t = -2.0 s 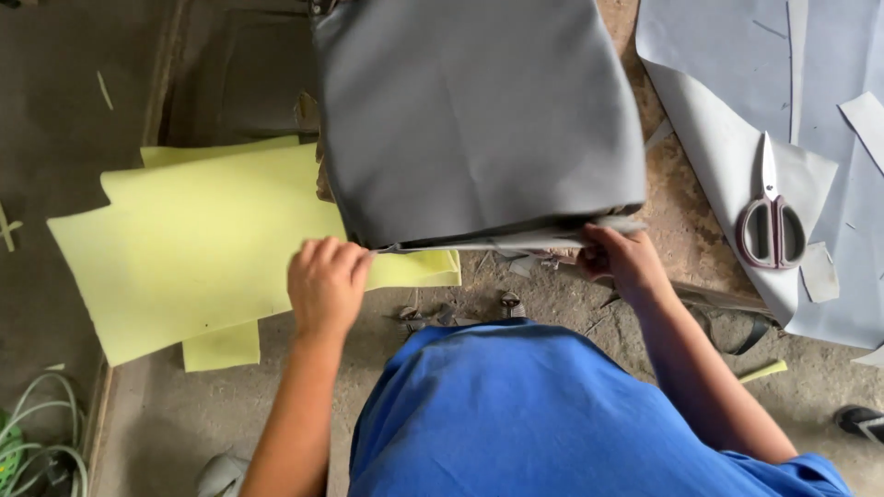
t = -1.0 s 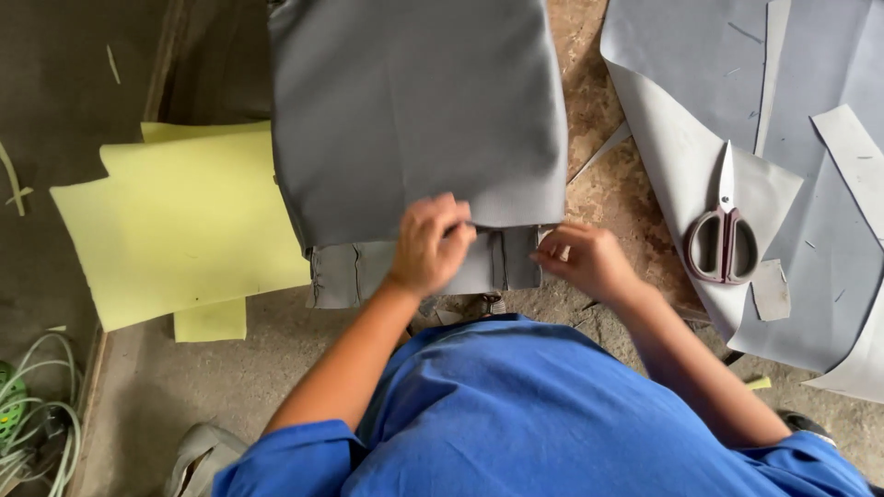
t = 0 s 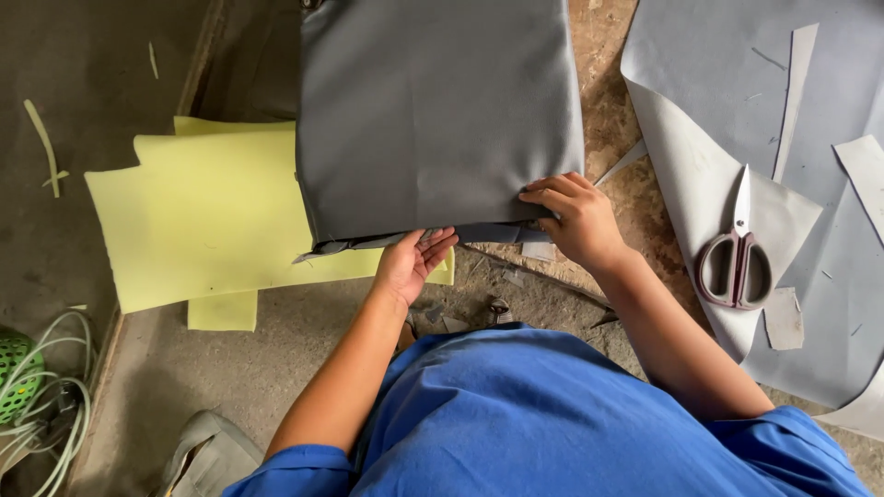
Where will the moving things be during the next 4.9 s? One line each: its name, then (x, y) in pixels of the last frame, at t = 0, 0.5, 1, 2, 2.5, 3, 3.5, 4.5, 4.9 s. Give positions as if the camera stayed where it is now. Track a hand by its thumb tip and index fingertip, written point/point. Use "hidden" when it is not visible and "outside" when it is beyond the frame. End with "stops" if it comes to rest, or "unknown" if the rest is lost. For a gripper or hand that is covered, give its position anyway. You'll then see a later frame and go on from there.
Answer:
gray vinyl-covered seat cushion: (438, 99) (438, 101) (436, 90) (429, 85) (427, 84) (435, 88) (436, 86) (452, 100) (461, 116)
left hand: (425, 224)/(442, 231) (422, 219)/(430, 221) (430, 218)/(441, 220) (505, 216)/(483, 227) (510, 204)/(490, 218) (510, 205)/(489, 216) (510, 211)/(488, 219) (350, 213)/(337, 237) (412, 256)/(401, 295)
right hand: (539, 215)/(525, 200) (529, 239)/(531, 244) (509, 226)/(513, 221) (550, 230)/(579, 219) (552, 224)/(555, 221) (596, 240)/(615, 218) (571, 220)/(580, 224) (585, 172)/(596, 181) (627, 158)/(636, 171)

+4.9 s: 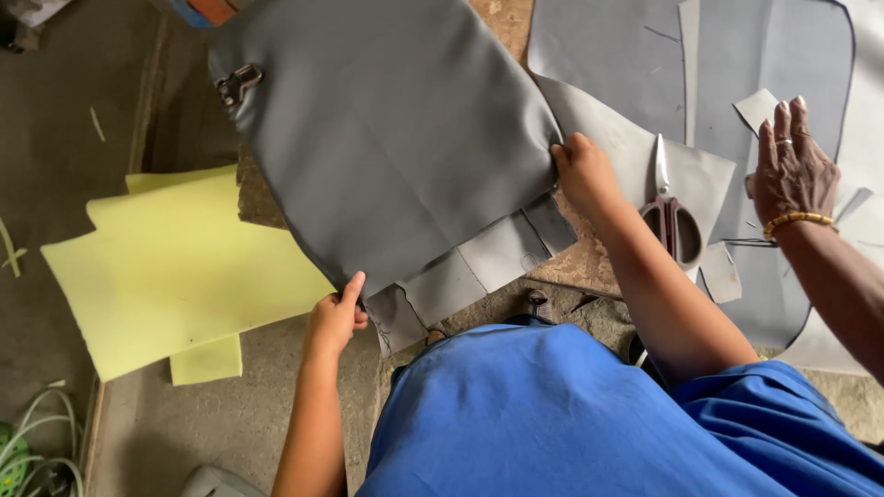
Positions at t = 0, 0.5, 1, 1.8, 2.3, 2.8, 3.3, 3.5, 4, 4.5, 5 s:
left hand: (363, 274)/(361, 314) (341, 277)/(347, 312) (346, 287)/(350, 312) (528, 256)/(530, 247) (537, 219)/(541, 194) (537, 221)/(527, 206) (546, 289)/(530, 249) (356, 281)/(387, 296) (359, 297)/(375, 316) (496, 210)/(516, 190) (468, 232)/(487, 240)
right hand: (554, 145)/(566, 156) (544, 144)/(567, 158) (542, 156)/(566, 175) (554, 210)/(564, 172) (582, 196)/(592, 192) (544, 219)/(550, 222) (533, 221)/(534, 216) (534, 221)/(534, 212) (543, 218)/(544, 214) (536, 219)/(544, 213) (553, 83)/(559, 87)

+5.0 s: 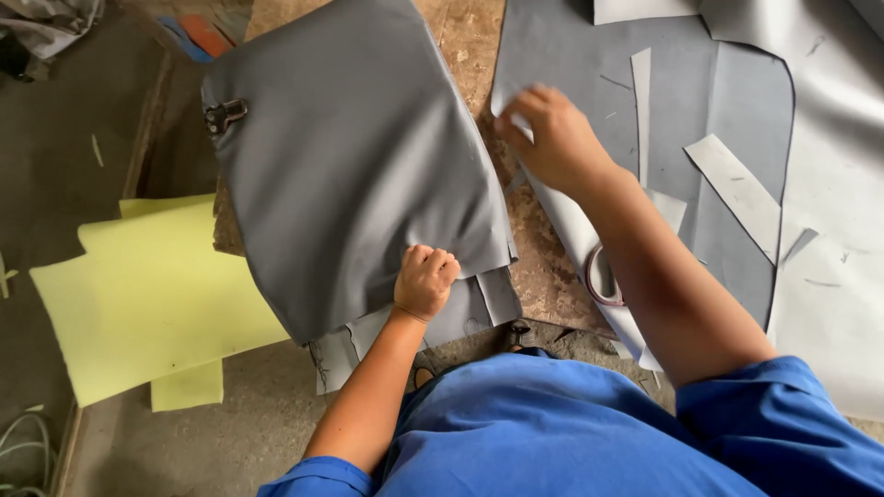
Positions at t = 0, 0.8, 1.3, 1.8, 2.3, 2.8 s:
left hand: (432, 261)/(450, 268) (284, 320)/(325, 332) (321, 326)/(315, 348) (477, 283)/(465, 247) (459, 262)/(462, 242) (378, 297)/(381, 306)
right hand: (502, 124)/(508, 127) (436, 272)/(414, 236) (443, 290)/(415, 243) (445, 309)/(435, 277) (516, 276)/(524, 255) (473, 267)/(461, 251)

